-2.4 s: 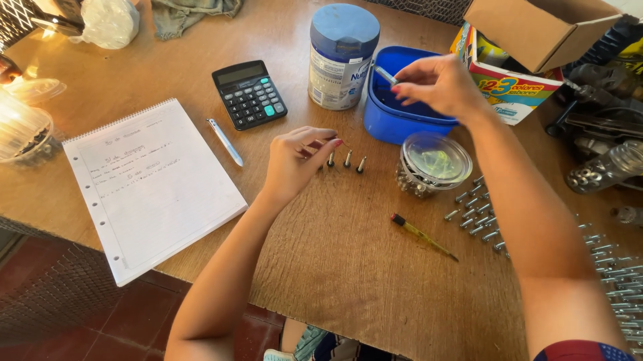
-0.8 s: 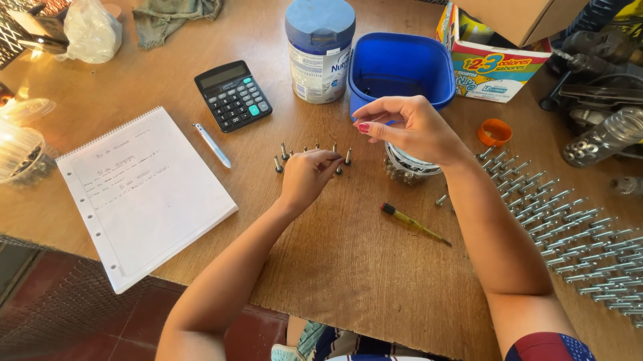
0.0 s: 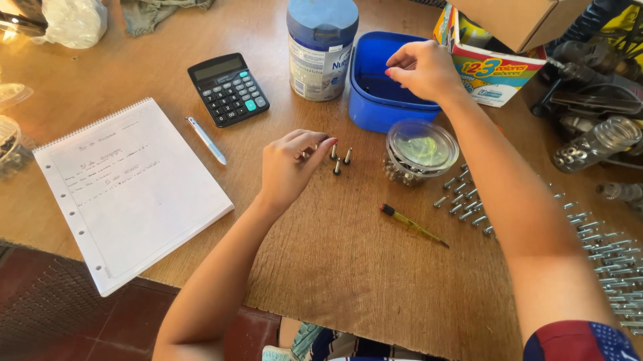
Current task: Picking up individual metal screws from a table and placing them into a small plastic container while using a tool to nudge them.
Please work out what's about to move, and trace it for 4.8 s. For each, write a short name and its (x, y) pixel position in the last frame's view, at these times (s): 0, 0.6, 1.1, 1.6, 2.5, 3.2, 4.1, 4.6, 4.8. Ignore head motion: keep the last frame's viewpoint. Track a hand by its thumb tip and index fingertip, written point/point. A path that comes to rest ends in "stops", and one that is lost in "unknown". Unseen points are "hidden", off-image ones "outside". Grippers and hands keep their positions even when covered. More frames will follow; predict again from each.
metal screw with black washer: hidden hidden hidden (392, 91) (335, 153) (323, 151) (321, 166) stops
left hand: (334, 143)/(331, 144) (331, 143)/(329, 141) (334, 146)/(331, 144) (334, 147)/(330, 149) (329, 143)/(329, 135) (325, 147)/(325, 143) (323, 158)/(321, 156) (327, 148)/(324, 153) (329, 153)/(328, 153)
right hand: (385, 71)/(387, 67) (375, 117)/(375, 111) (394, 129)/(393, 121) (400, 94)/(401, 95) (343, 161)/(338, 155) (360, 140)/(358, 126) (381, 128)/(379, 116) (382, 87)/(386, 79) (369, 96)/(372, 86)

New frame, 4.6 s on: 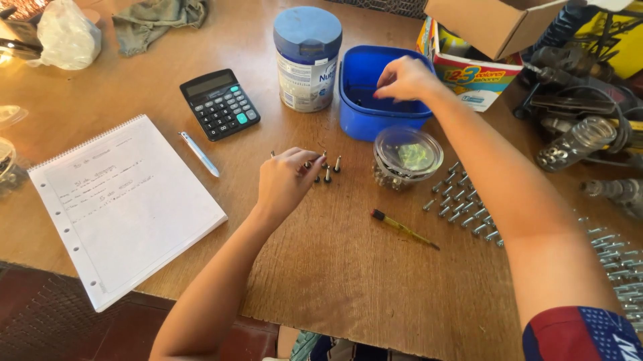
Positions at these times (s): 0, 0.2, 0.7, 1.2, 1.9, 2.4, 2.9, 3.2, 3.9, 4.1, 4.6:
metal screw with black washer: hidden hidden hidden hidden hidden (368, 113) (339, 156) (337, 166) (310, 177) (309, 179) (309, 182)
left hand: (323, 158)/(321, 163) (325, 163)/(325, 162) (331, 169)/(329, 169) (329, 169)/(326, 169) (329, 167)/(326, 168) (328, 155)/(327, 147) (331, 155)/(329, 146) (330, 157)/(327, 147) (313, 169)/(315, 163) stops
right hand: (374, 97)/(378, 89) (363, 106)/(364, 97) (356, 114)/(359, 103) (360, 115)/(362, 105) (371, 107)/(370, 101) (373, 127)/(367, 109) (349, 167)/(343, 152) (342, 176)/(336, 159) (361, 168)/(352, 149) (364, 168)/(354, 149) (383, 168)/(374, 146)

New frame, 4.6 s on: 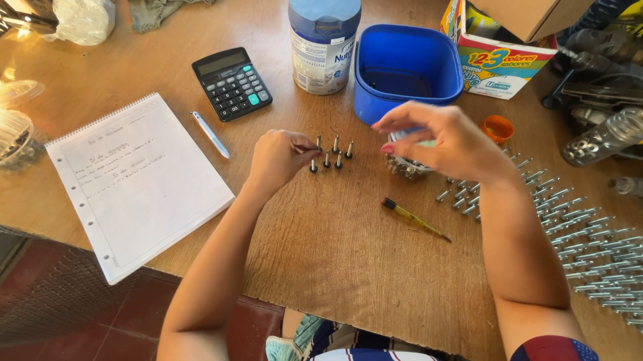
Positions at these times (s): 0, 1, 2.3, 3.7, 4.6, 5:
blue plastic tub: (407, 73) (407, 73) (407, 73) (438, 44) (437, 51) (443, 50)
left hand: (316, 154)/(317, 150) (325, 143)/(319, 148) (323, 145)/(316, 152) (368, 119)/(360, 115) (397, 79)/(396, 82) (408, 81)/(415, 81)
right hand: (386, 152)/(379, 129) (406, 108)/(409, 97) (363, 96)/(361, 87) (493, 54)/(497, 60) (497, 59)/(504, 62) (501, 62)/(505, 64)

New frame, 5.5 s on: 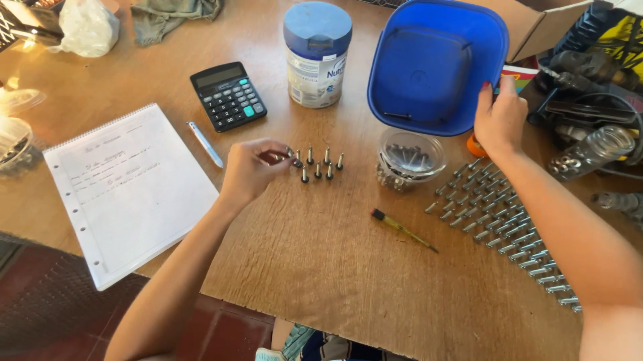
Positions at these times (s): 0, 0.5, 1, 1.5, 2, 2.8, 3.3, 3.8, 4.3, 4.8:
blue plastic tub: (437, 67) (440, 67) (442, 67) (444, 66) (448, 74) (414, 64) (402, 82) (393, 85) stops
clear round plastic lid: (413, 153) (413, 153) (413, 153) (413, 153) (413, 153) (413, 153) (413, 153) (413, 153) (408, 150) (419, 98)
metal screw with black washer: (286, 156) (288, 172) stops
metal screw with black washer: (398, 114) (398, 114) (398, 114) hidden hidden (299, 147) (273, 187) (302, 186) (327, 188) (370, 186)
left hand: (294, 160)/(294, 158) (288, 176)/(289, 176) (288, 169)/(282, 162) (416, 122)/(425, 116) (409, 119)/(419, 117) (302, 151)/(304, 141) (277, 189)/(276, 180) (306, 190)/(306, 182) (330, 191)/(328, 183) (373, 188)/(373, 180)
right hand: (488, 82)/(488, 90) (490, 83)/(492, 97) (494, 84)/(493, 96) (502, 81)/(505, 87) (513, 87)/(511, 91) (462, 73)/(468, 73) (441, 83)/(452, 84) (428, 83)/(437, 89) (405, 163)/(410, 125) (445, 88)/(444, 91)

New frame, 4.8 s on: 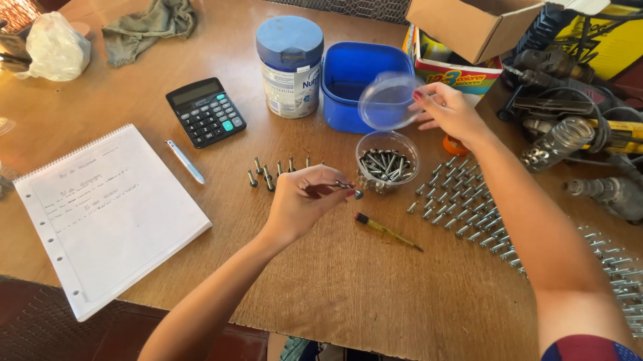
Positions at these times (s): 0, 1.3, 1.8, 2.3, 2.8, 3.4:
yellow screwdriver with black cap: (387, 232) (460, 256) (455, 235) (449, 243) (489, 216) (485, 238)
metal screw with black washer: (349, 190) (382, 177) (417, 209) (411, 207) (401, 219) (408, 222)
left hand: (351, 192)/(350, 184) (374, 166)/(370, 165) (416, 218)/(412, 211) (411, 207)/(409, 206) (403, 214)/(406, 216) (410, 215)/(416, 217)
right hand: (414, 90)/(415, 93) (428, 225)/(436, 228) (418, 203)/(413, 198) (419, 213)/(413, 198) (437, 204)/(425, 200) (425, 216)/(435, 220)

